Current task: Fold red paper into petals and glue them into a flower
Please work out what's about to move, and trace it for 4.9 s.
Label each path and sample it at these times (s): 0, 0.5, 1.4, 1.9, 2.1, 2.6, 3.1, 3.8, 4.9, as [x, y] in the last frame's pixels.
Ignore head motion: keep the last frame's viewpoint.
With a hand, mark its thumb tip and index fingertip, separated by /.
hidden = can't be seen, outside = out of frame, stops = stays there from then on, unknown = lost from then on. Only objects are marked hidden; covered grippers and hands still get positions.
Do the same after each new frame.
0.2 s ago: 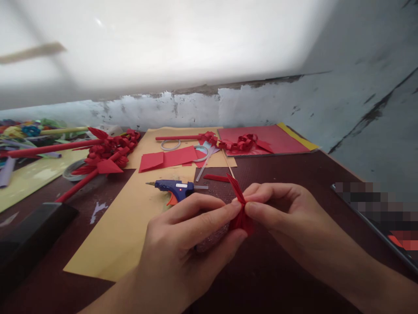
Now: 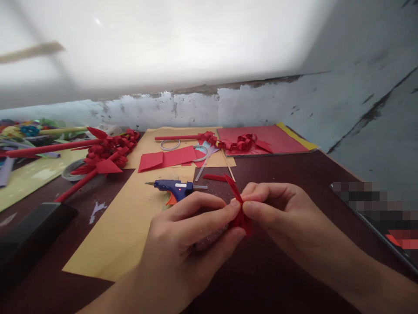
red folded paper flower: [240, 208] [238, 209] [231, 211] [229, 219] [230, 219] [233, 207] [233, 212] [230, 204] [230, 203]
left hand: [236, 224]/[246, 215] [235, 224]/[245, 218] [218, 211]/[230, 210] [218, 215]/[231, 222] [219, 214]/[228, 220] [210, 205]/[217, 209] [215, 193]/[214, 177] [186, 171]/[188, 161] [218, 206]/[226, 202]
right hand: [237, 209]/[246, 211] [236, 213]/[245, 215] [231, 220]/[229, 207] [229, 231]/[231, 225] [228, 231]/[232, 225] [230, 208]/[235, 205] [231, 211]/[233, 207] [230, 208]/[230, 195] [231, 209]/[233, 200]

